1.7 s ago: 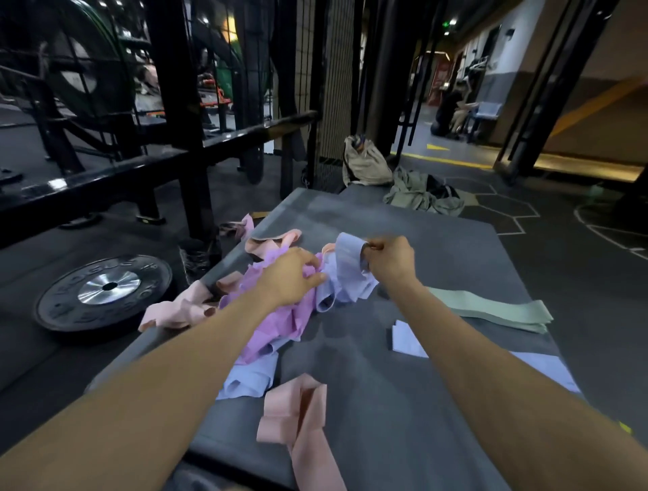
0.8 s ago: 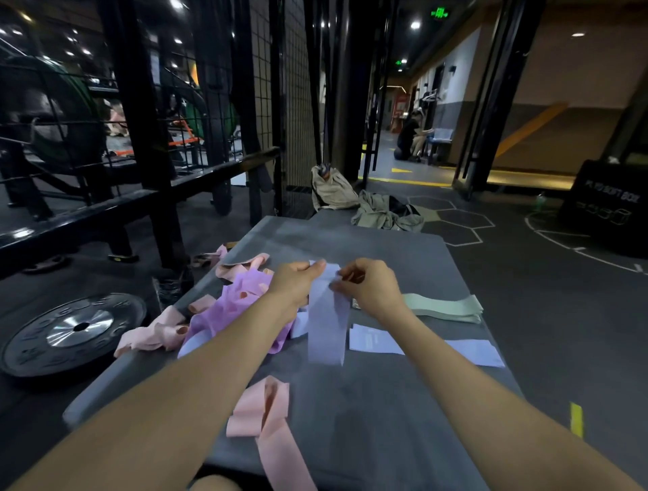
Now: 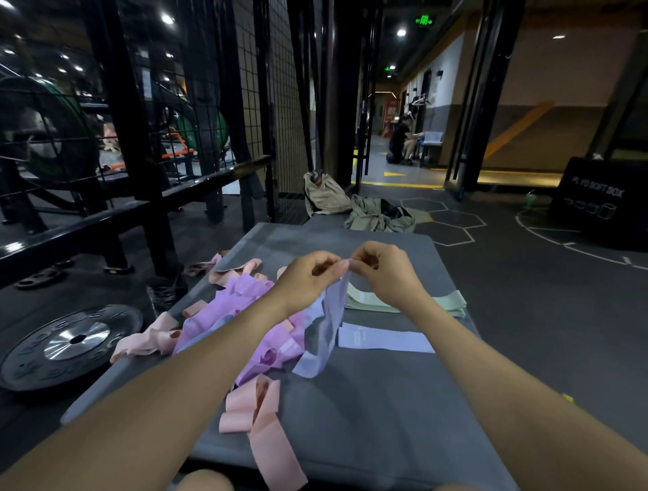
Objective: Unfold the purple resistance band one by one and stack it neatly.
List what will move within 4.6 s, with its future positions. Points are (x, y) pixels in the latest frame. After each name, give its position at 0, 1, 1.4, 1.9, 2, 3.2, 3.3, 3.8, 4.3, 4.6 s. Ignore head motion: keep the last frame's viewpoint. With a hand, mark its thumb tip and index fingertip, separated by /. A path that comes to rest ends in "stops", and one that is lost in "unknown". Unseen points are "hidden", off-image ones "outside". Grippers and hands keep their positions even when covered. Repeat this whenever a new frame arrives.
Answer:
lavender-blue resistance band: (329, 319) (374, 317) (372, 316) (395, 335) (398, 336) (405, 342) stops
left hand: (345, 266)/(349, 268) (343, 246)/(343, 252) (308, 276)/(309, 280) unknown
right hand: (348, 261)/(355, 269) (361, 270)/(368, 283) (423, 362)/(442, 356) (468, 338)/(471, 340) (469, 336)/(471, 336) (477, 343)/(479, 345) (475, 344)/(479, 348) (488, 345)/(488, 350) (463, 336)/(471, 325) (409, 352)/(408, 323)

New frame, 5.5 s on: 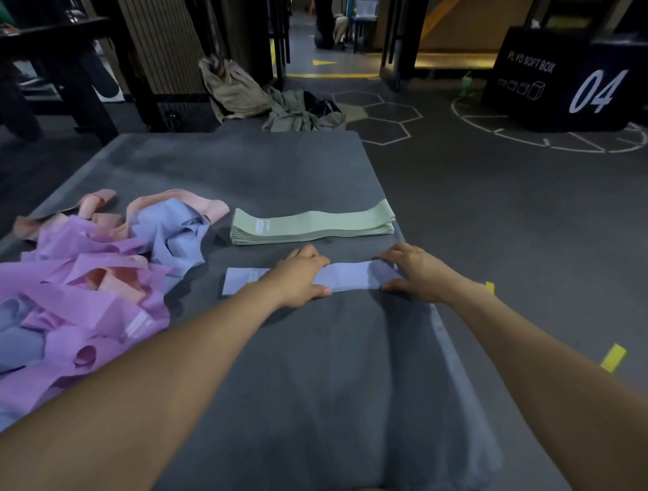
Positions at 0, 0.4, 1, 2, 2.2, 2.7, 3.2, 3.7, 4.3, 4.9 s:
lavender-blue resistance band: (334, 276) (320, 280) (312, 278) (311, 278) (311, 279) (328, 276) (313, 278) (303, 285) stops
lavender-blue resistance band: (180, 247) (180, 247) (180, 247) (180, 247) (180, 247) (180, 247) (180, 247) (180, 247) (155, 236) (142, 213)
left hand: (331, 288)/(330, 257) (296, 273)/(295, 246) (237, 295)/(237, 267) (236, 292)/(229, 261) (264, 285)/(265, 252) (322, 287)/(321, 257) (295, 272)/(295, 242) (109, 273)/(120, 245) (80, 274)/(91, 249) (30, 113)/(38, 112)
right hand: (380, 286)/(376, 255) (343, 285)/(340, 248) (291, 288)/(295, 263) (288, 288)/(284, 266) (300, 295)/(295, 261) (375, 286)/(372, 257) (332, 273)/(327, 244) (167, 263)/(170, 246) (114, 196)/(117, 198) (18, 63)/(3, 67)

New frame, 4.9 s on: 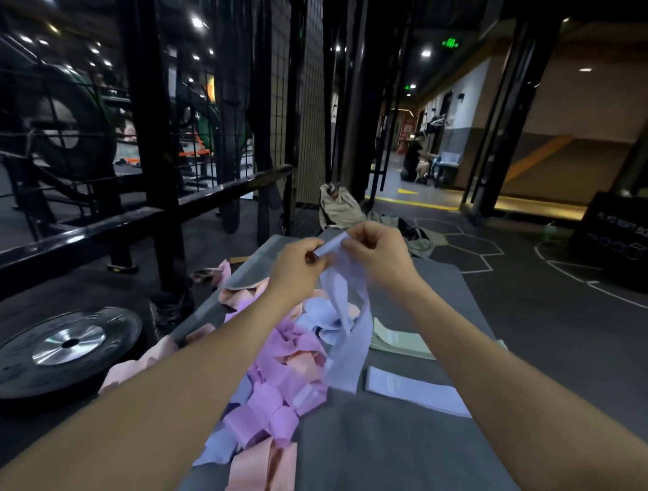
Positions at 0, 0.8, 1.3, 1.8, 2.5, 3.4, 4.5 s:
lavender-blue resistance band: (350, 319) (383, 386) (387, 397) (396, 390) (400, 389) (457, 396) (449, 399)
left hand: (327, 257)/(330, 257) (375, 318)/(380, 322) (364, 329)/(364, 339) (406, 325)/(405, 334) (414, 316)/(409, 320) (389, 371)/(382, 371) (387, 372)/(372, 354)
right hand: (345, 240)/(344, 244) (391, 321)/(412, 341) (411, 327)/(418, 348) (412, 348)/(418, 330) (413, 324)/(431, 336) (558, 422)/(551, 414) (526, 413)/(534, 400)

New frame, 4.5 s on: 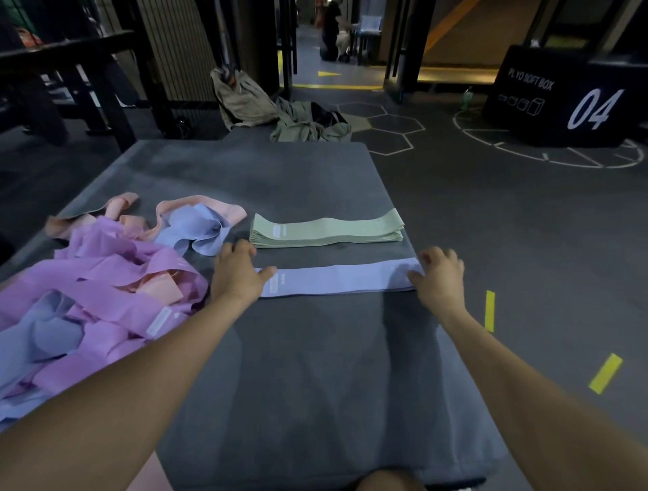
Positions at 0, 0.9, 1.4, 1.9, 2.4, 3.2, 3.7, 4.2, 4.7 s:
lavender-blue resistance band: (341, 278) (333, 276) (316, 277) (293, 343) stops
lavender-blue resistance band: (38, 336) (38, 336) (38, 336) (38, 336) (44, 330) outside (227, 256) (204, 295) (271, 329)
left hand: (272, 268)/(253, 253) (281, 296)/(282, 256) (276, 293)/(275, 256) (129, 300)/(135, 271) outside/(2, 335) outside (104, 150)/(97, 124) (168, 182)/(178, 224) (242, 262)/(226, 233)
right hand: (413, 273)/(421, 258) (344, 296)/(343, 256) (335, 289)/(332, 259) (170, 306)/(169, 281) (52, 343)/(56, 313) (1, 167)/outside (167, 107)/(189, 151) (254, 174)/(270, 218) (256, 217)/(247, 230)

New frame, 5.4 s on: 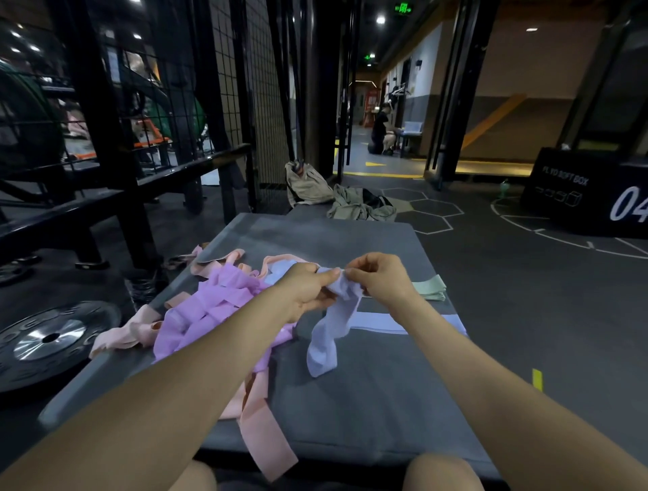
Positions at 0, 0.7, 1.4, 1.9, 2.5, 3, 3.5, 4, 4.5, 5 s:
lavender-blue resistance band: (336, 319) (333, 310) (319, 311) (327, 314) (347, 319) (373, 322) (401, 309) (398, 316) (391, 315) (388, 315)
left hand: (339, 270)/(337, 276) (287, 269)/(282, 260) (248, 280)/(247, 275) (257, 297)/(253, 294) (277, 307)/(268, 304) (297, 307)/(301, 300) (334, 301)/(334, 293) (330, 312)/(330, 302) (345, 317)/(338, 290) (340, 330)/(342, 308)
right hand: (348, 272)/(348, 274) (342, 324)/(351, 318) (392, 332)/(390, 332) (402, 329)/(400, 324) (423, 329)/(421, 318) (441, 324)/(444, 324) (467, 313)/(467, 307) (459, 320)/(460, 314) (411, 320)/(416, 299) (387, 332)/(385, 308)

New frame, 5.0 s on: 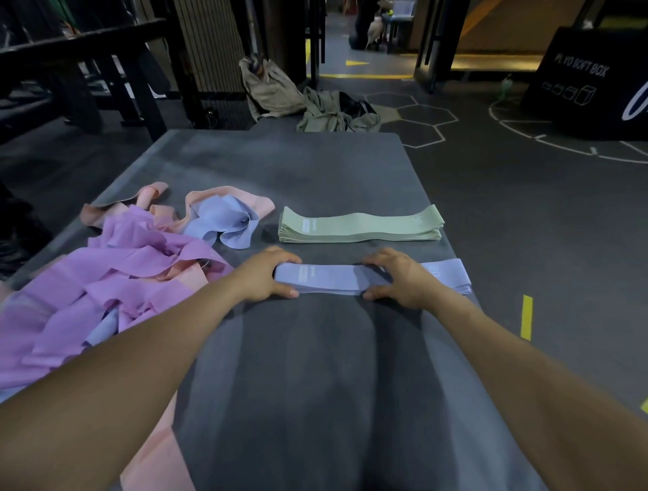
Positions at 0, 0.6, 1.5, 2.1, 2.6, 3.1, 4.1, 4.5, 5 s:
lavender-blue resistance band: (359, 279) (342, 287) stops
lavender-blue resistance band: (223, 220) (228, 218) (206, 207) (180, 199) (182, 209) (199, 276) (213, 303) (188, 278) (197, 285)
left hand: (297, 293)/(300, 261) (216, 240)/(218, 217) (166, 215)/(164, 197) (107, 166)/(127, 176) (19, 211)/(45, 201) (111, 322)/(132, 266) (85, 195)/(107, 165) (86, 168)/(82, 177) (44, 217)/(48, 227)
right hand: (361, 293)/(360, 258) (272, 242)/(275, 231) (200, 182)/(189, 190) (151, 121)/(174, 144) (255, 155)/(261, 175) (209, 230)/(207, 229) (137, 192)/(154, 193) (162, 328)/(169, 315) (313, 339)/(298, 342)

